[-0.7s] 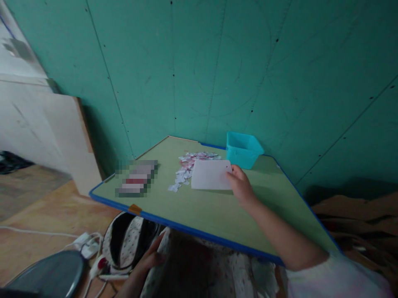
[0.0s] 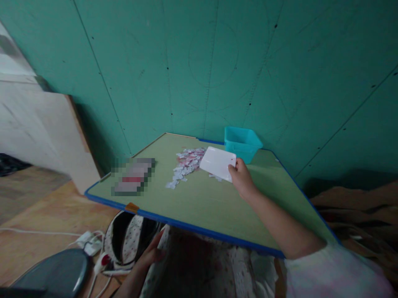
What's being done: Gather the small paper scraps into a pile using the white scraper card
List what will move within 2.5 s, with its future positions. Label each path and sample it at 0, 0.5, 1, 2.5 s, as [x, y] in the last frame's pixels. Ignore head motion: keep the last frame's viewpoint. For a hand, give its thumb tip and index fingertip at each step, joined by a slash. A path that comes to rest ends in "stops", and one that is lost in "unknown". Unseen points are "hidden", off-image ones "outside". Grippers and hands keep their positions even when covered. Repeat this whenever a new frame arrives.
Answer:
white scraper card: [218, 163] [212, 171] [208, 175] [210, 187]
right hand: [228, 166]/[228, 162] [227, 170]/[225, 166] [223, 173]/[221, 169] [222, 176]/[220, 173]

